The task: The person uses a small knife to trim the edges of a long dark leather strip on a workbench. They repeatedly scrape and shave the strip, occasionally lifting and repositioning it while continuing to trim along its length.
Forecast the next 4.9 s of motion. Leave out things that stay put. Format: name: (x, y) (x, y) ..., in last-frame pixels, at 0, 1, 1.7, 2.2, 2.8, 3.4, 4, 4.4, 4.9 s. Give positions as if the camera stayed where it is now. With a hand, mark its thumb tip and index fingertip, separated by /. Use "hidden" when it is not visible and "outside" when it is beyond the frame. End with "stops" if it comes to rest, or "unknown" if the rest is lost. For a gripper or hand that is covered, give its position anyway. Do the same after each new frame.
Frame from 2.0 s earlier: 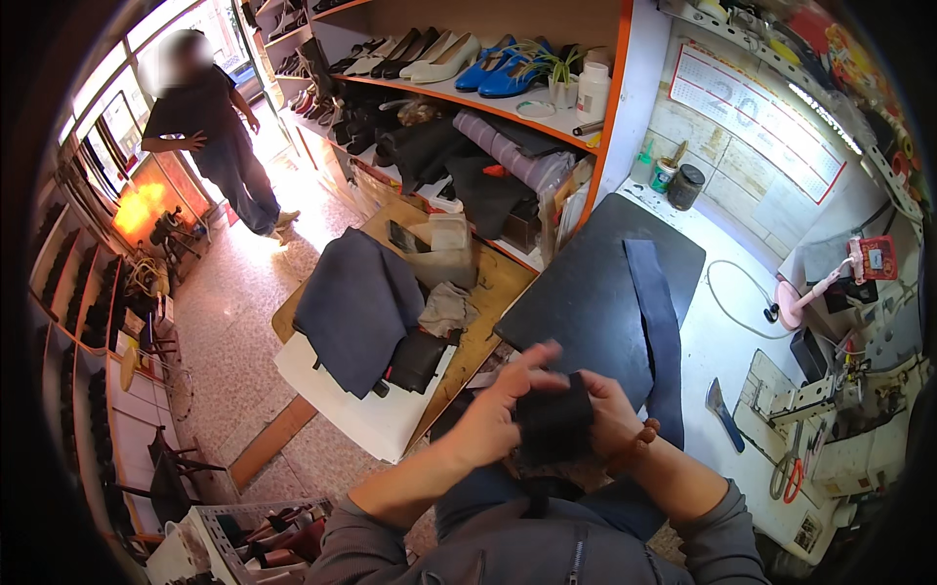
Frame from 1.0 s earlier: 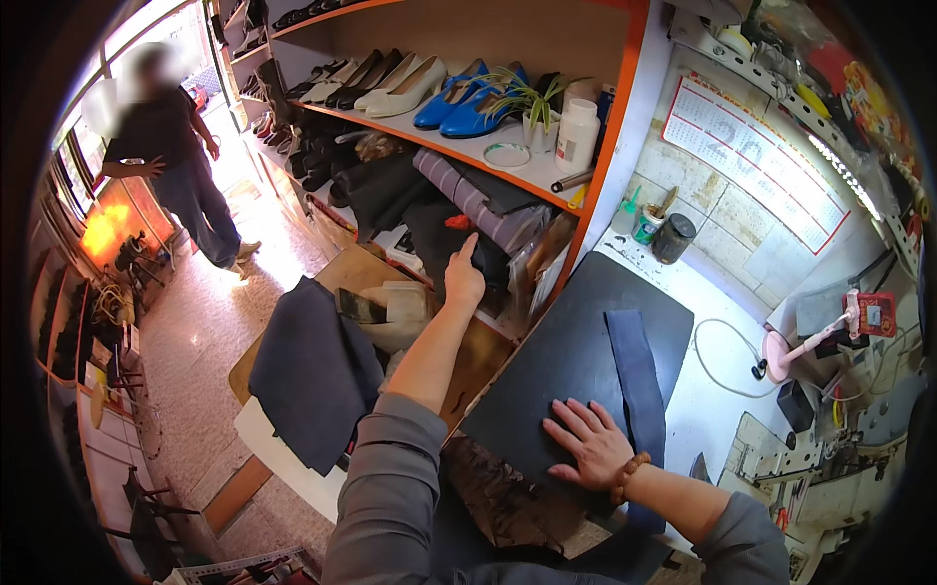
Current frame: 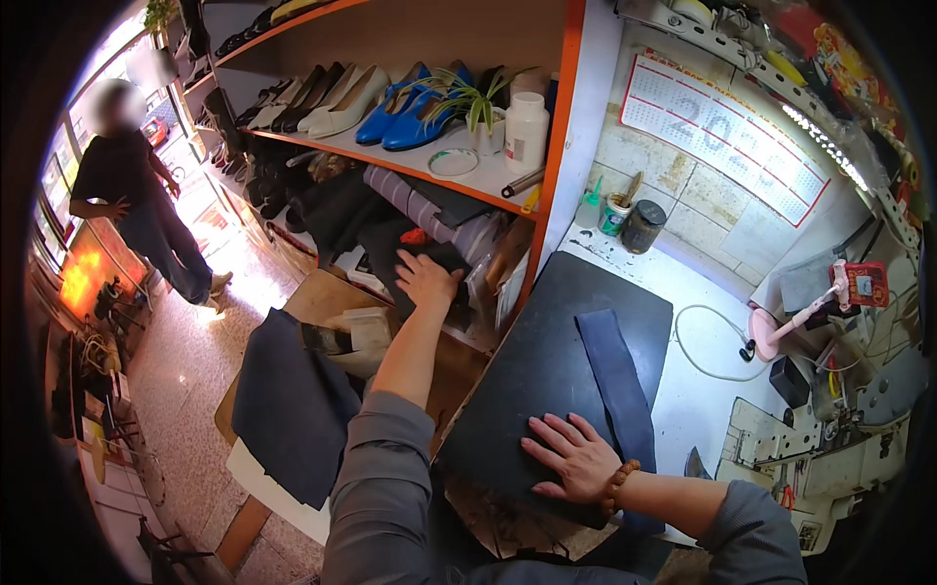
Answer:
long dark blue leather strip: (624, 398) (624, 398) (624, 398) (617, 419) (610, 417) (585, 436) (584, 432) (583, 429) (576, 424)
blue-handled skiving knife: (695, 465) (695, 465) (702, 473) stops
left hand: (456, 275)/(420, 260) (441, 298)/(451, 266) (548, 510)/(555, 476) (614, 467)/(593, 418) (600, 517)/(605, 495) (556, 498)/(575, 505) (555, 520)/(583, 531) (569, 524)/(574, 533) (549, 511)/(555, 522)
right hand: (536, 488)/(526, 442) (529, 483)/(522, 440) (703, 486)/(715, 462) (643, 477)/(659, 447) (636, 429)/(627, 409) (594, 515)/(608, 473) (592, 507)/(606, 468) (588, 505)/(607, 467) (701, 489)/(710, 465)

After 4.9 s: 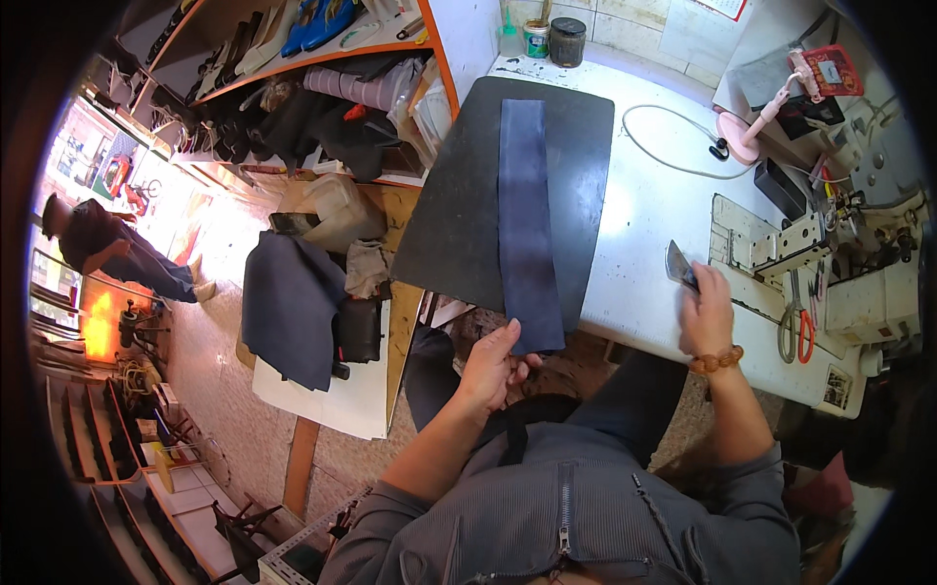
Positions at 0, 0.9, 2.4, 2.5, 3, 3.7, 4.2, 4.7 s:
long dark blue leather strip: (527, 224) (530, 219) (549, 225) (549, 224) (556, 253) (556, 242) (559, 249) (561, 255)
blue-handled skiving knife: (691, 279) (689, 277) (550, 255) (550, 254) (559, 286) (551, 248) (567, 293) (583, 312)
left hand: (514, 320)/(526, 335) (518, 329)/(522, 353) (572, 342)/(572, 338) (572, 342)/(572, 337) (576, 355)/(580, 355) (567, 335)/(556, 357) (566, 326)/(552, 356) (564, 327)/(569, 345)
right hand: (694, 296)/(697, 265) (686, 309)/(689, 278) (563, 275)/(555, 248) (562, 270)/(554, 245) (569, 306)/(561, 277) (561, 263)/(554, 238) (573, 310)/(572, 275) (593, 338)/(579, 311)

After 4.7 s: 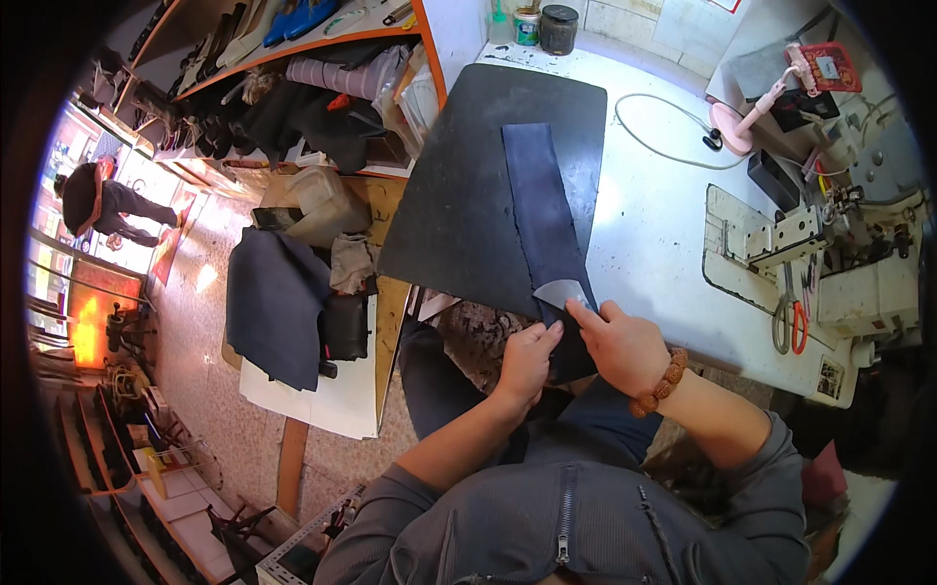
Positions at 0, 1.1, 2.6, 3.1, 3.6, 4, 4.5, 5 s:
long dark blue leather strip: (550, 246) (556, 249) (568, 287) (560, 275) (561, 266) stops
blue-handled skiving knife: (578, 306) (562, 244) (578, 282) (572, 258) (571, 228) (573, 198) (575, 187) (576, 165)
left hand: (557, 320)/(564, 339) (566, 329)/(567, 349) (573, 337)/(577, 353) (569, 327)/(562, 356) (570, 326)/(561, 354) (568, 331)/(567, 351) (569, 326)/(560, 354) (567, 330)/(574, 341)
right hand: (588, 331)/(574, 304) (574, 273)/(560, 247) (585, 306)/(571, 281) (582, 284)/(568, 256) (581, 252)/(568, 228) (583, 218)/(573, 200) (583, 206)/(574, 189) (586, 184)/(578, 164)

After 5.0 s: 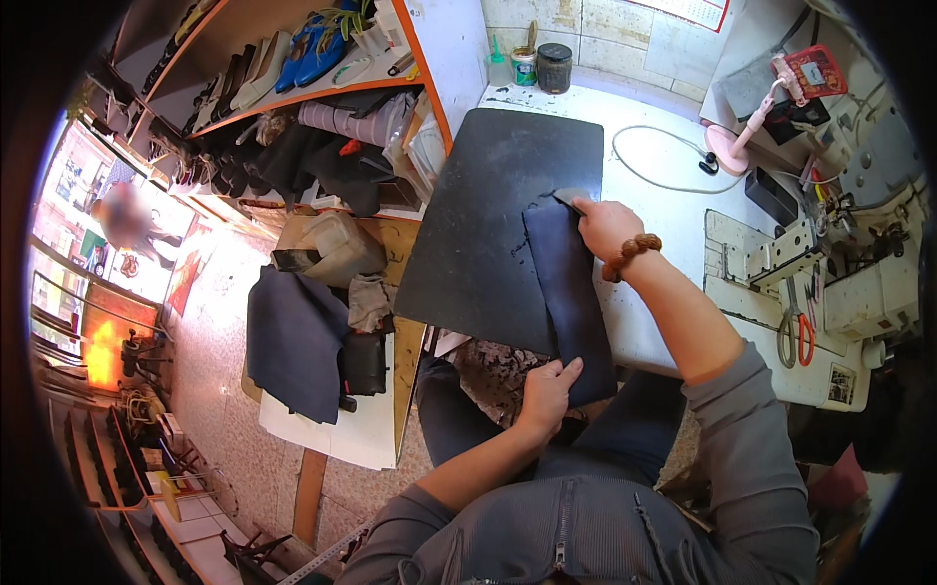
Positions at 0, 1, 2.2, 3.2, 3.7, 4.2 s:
long dark blue leather strip: (571, 297) (716, 277) (550, 279) (531, 238) stops
blue-handled skiving knife: (577, 203) (763, 220) (585, 243) (581, 356) (574, 351) (567, 328)
left hand: (575, 362)/(582, 372) (579, 230)/(556, 185) (544, 392)/(547, 402) (557, 357)/(563, 364) stops
right hand: (587, 221)/(579, 203) (751, 246)/(732, 218) (568, 260)/(568, 246) (590, 376)/(580, 349) (582, 370)/(573, 344) (578, 352)/(568, 326)

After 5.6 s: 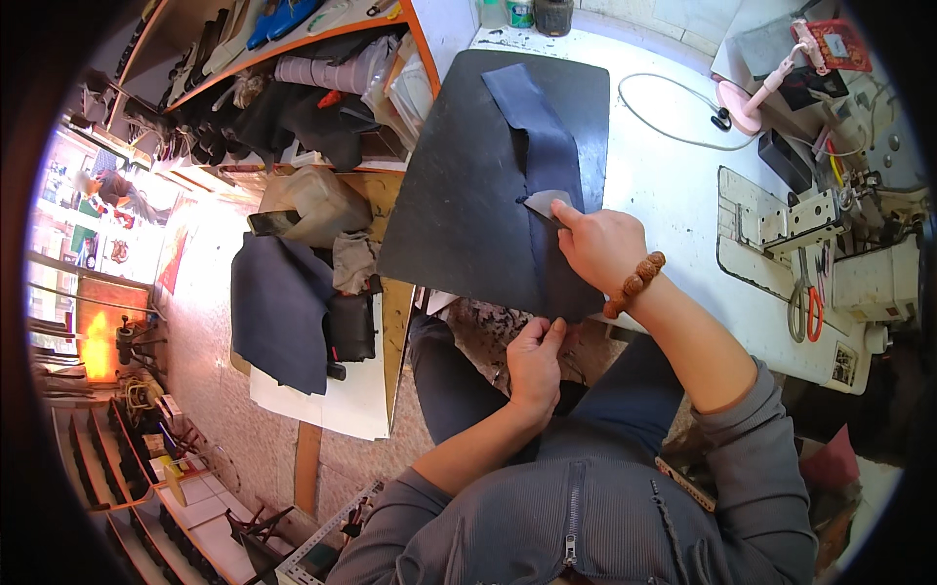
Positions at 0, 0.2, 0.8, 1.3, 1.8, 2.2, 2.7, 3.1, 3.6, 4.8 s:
long dark blue leather strip: (552, 178) (553, 179) (559, 184) (568, 178) (556, 179) (558, 187) (562, 112) (575, 219) (521, 159) (515, 174)
blue-handled skiving knife: (561, 212) (558, 215) (577, 268) (573, 202) (565, 208) (627, 278) (650, 74) (654, 280) outside (563, 281)
left hand: (559, 320)/(563, 330) (561, 319)/(566, 331) (562, 322)/(565, 334) (564, 320)/(567, 336) (551, 327)/(546, 330) (512, 201)/(477, 157) (592, 285)/(605, 279) (527, 146)/(549, 130) (527, 295)/(509, 250) (461, 267)/(450, 259)
right hand: (566, 229)/(555, 205) (572, 243)/(563, 218) (587, 288)/(579, 262) (582, 218)/(570, 199) (582, 243)/(563, 200) (597, 280)/(623, 233) (612, 103)/(605, 74) (637, 326)/(627, 272) (613, 12)/outside (568, 287)/(557, 259)

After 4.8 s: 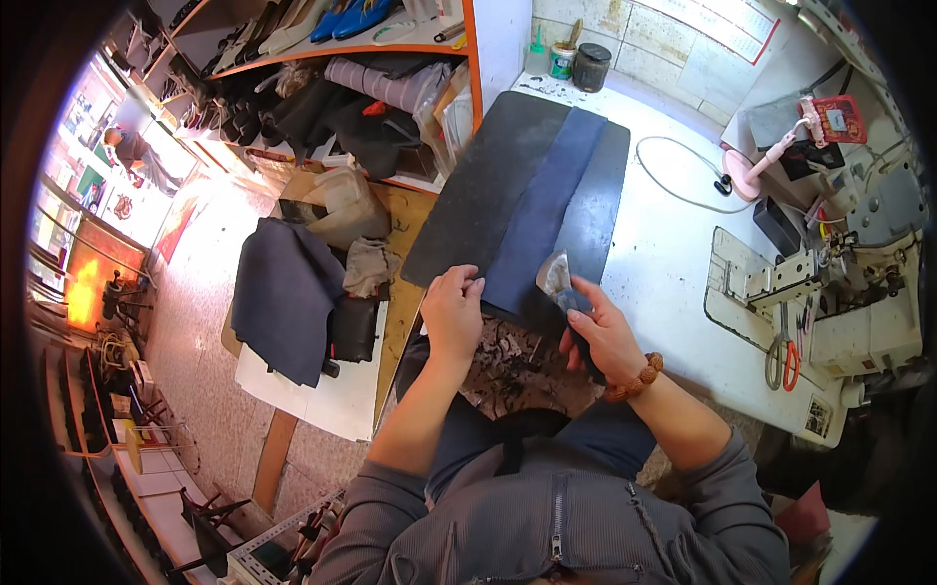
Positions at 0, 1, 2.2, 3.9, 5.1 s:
long dark blue leather strip: (540, 209) (552, 209) (562, 195) (555, 209) (563, 212)
blue-handled skiving knife: (571, 304) (654, 258) (656, 264) (659, 269) (550, 255)
left hand: (478, 283)/(471, 274) (513, 266)/(511, 257) (504, 281)/(514, 256) (499, 276)/(499, 249) (528, 346)/(526, 314)
right hand: (572, 313)/(564, 288) (648, 271)/(663, 244) unknown

